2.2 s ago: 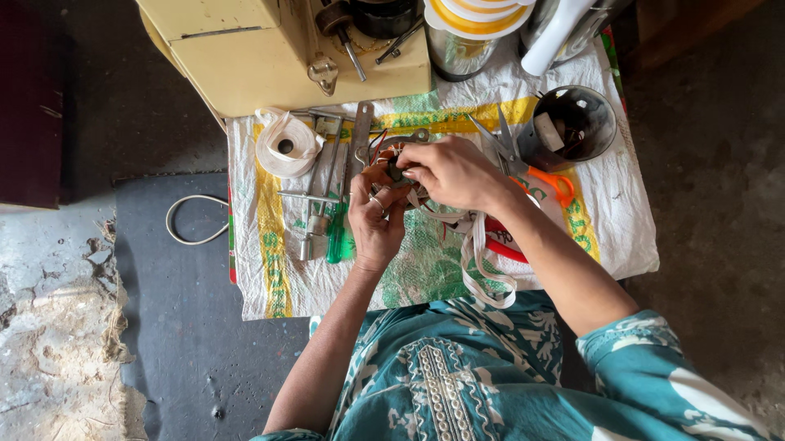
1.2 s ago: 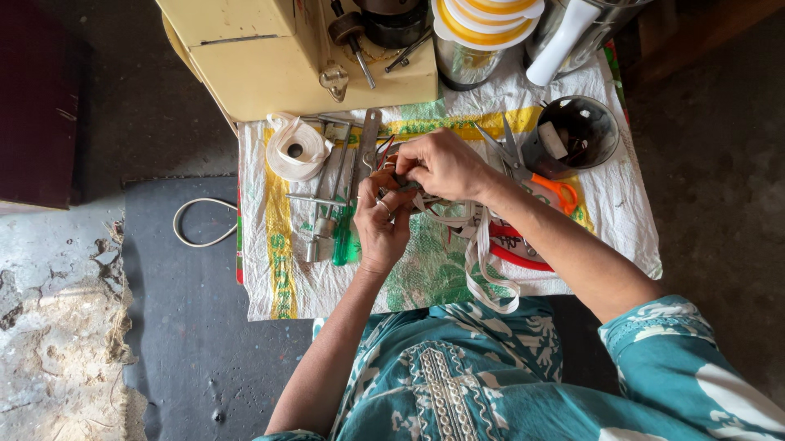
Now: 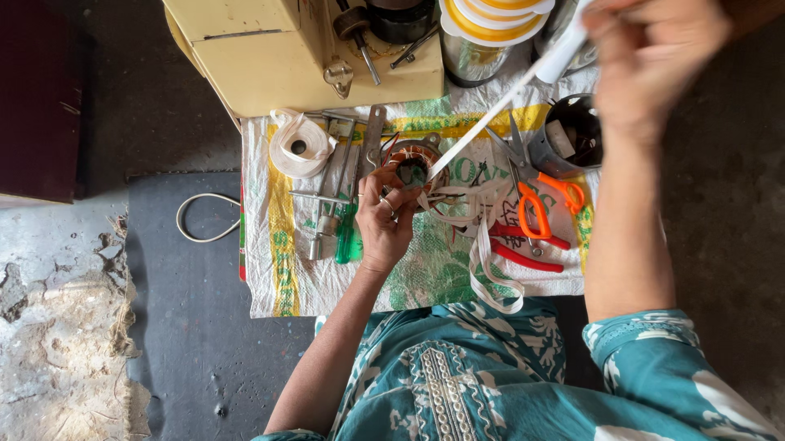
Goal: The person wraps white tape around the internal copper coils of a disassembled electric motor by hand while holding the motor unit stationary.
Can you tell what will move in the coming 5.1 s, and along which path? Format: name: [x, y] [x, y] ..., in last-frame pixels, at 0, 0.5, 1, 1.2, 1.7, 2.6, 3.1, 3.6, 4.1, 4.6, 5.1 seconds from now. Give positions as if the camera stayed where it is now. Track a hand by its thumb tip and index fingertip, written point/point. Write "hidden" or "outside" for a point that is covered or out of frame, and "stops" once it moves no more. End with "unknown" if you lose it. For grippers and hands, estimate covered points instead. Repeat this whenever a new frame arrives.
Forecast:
long white tape strip: [472, 135] [476, 203] [479, 223] [473, 224] [514, 120] [457, 181] [482, 207] [457, 244] [455, 228] [444, 203] [455, 203]
right hand: [610, 7]/[613, 13] [490, 137]/[498, 120] [418, 162]/[429, 162] [389, 143]/[400, 148] outside/[740, 10] [465, 177]/[477, 179] [531, 170]/[542, 176] [510, 288]/[494, 252] [430, 206]/[439, 201] [445, 211]/[452, 208] [434, 170]/[444, 164]

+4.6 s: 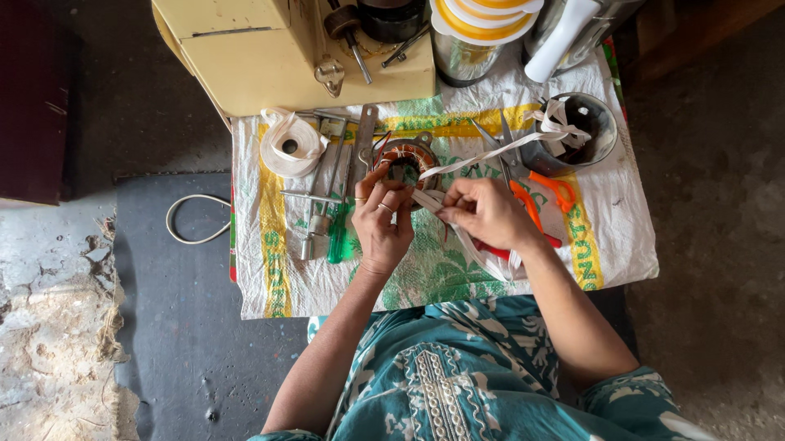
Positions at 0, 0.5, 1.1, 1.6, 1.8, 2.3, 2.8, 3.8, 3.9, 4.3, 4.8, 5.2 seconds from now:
long white tape strip: [439, 206] [450, 206] [417, 131] [479, 122] [454, 163] [431, 199] [409, 148] [423, 195] [423, 194] [427, 192] stops
right hand: [441, 214]/[447, 211] [429, 173]/[439, 167] [419, 69]/[428, 77] [542, 39]/[543, 30] [460, 151]/[461, 127] [405, 156]/[416, 154] [394, 113]/[404, 114] [440, 200]/[434, 190] [444, 196]/[437, 187] [446, 181]/[440, 178] [459, 206]/[446, 172] [452, 193]/[445, 170]

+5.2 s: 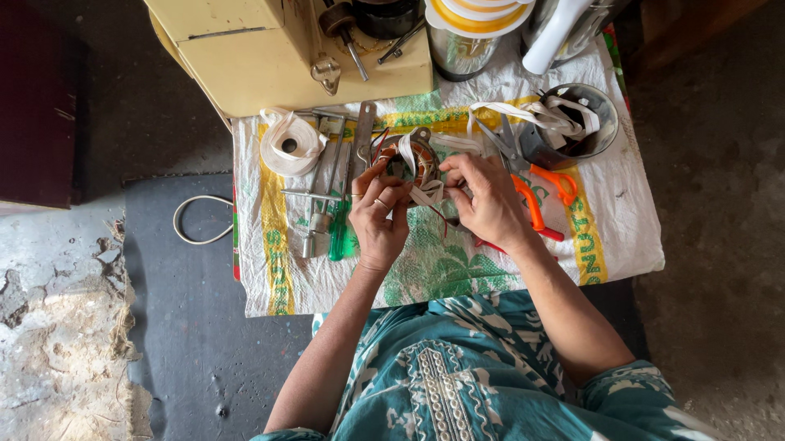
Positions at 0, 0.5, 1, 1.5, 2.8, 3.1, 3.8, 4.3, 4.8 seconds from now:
long white tape strip: [432, 191] [435, 189] [434, 187] [437, 194] [454, 165] [458, 150] [454, 187] [437, 194] [421, 161]
right hand: [452, 190]/[444, 167] [459, 190]/[451, 170] [450, 180]/[451, 170] [441, 176]/[447, 173] [476, 155]/[480, 159] [479, 136]/[482, 138] [476, 195]/[506, 159] [445, 190]/[448, 182] [420, 164]/[422, 150]

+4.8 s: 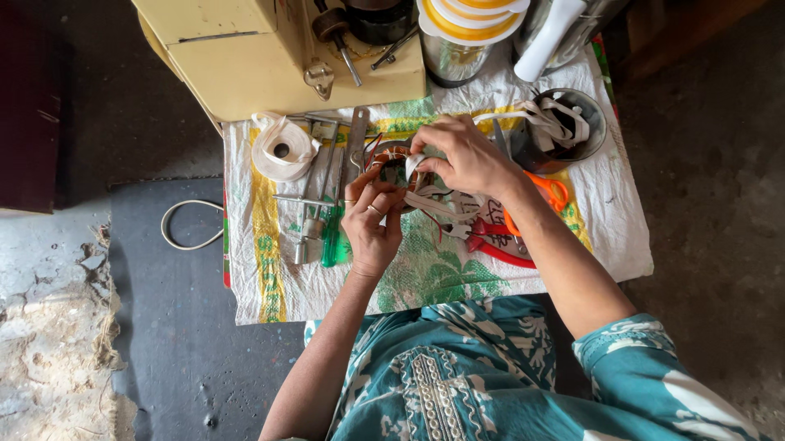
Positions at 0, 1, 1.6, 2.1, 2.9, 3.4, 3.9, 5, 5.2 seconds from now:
long white tape strip: [417, 165] [446, 104] [419, 186] [424, 164] [429, 193] [424, 179] [422, 172] [419, 199] [419, 197]
right hand: [416, 168]/[418, 154] outside [415, 178]/[410, 168] [436, 187]/[431, 182] [449, 218]/[451, 216] [428, 200]/[429, 198] [429, 197]/[426, 206] [418, 170]/[415, 168] [399, 168]/[405, 165]

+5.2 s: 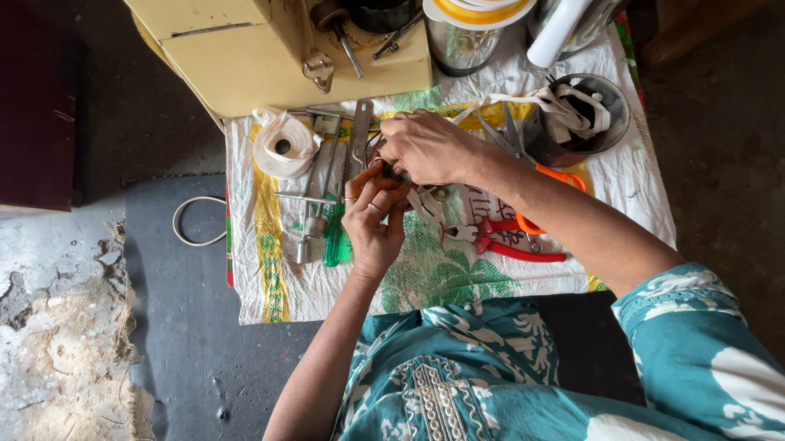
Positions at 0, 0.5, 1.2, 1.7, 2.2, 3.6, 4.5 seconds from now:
long white tape strip: [422, 196] [403, 166] [407, 151] [410, 151] [416, 156] [426, 184] [426, 185]
right hand: [401, 166]/[407, 163] [383, 151]/[390, 148] [407, 125]/[417, 113] [424, 201]/[424, 191] [433, 203]/[430, 189] [433, 209]/[448, 224] [439, 197]/[449, 210]

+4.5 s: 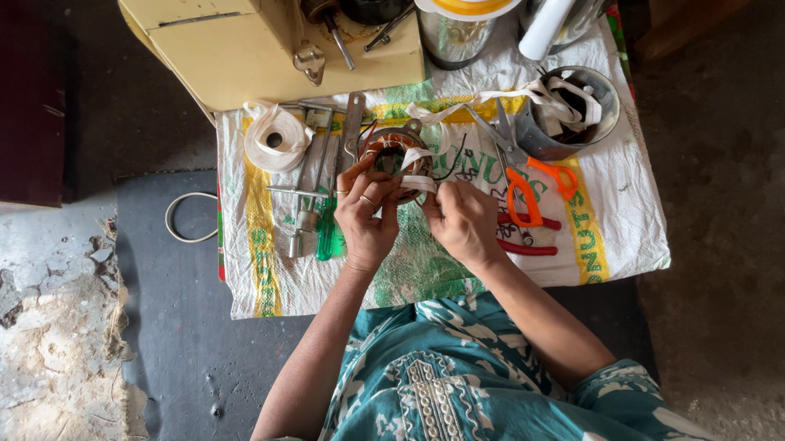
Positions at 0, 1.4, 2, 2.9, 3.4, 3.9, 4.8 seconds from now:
long white tape strip: [422, 179] [398, 158] [400, 146] [409, 152] [412, 156] [411, 189] [389, 157]
right hand: [434, 191]/[445, 204] [396, 138]/[407, 139] [425, 158]/[420, 152] [425, 193]/[422, 181] [434, 187]/[428, 176] [400, 164]/[407, 161] [370, 132]/[383, 131]

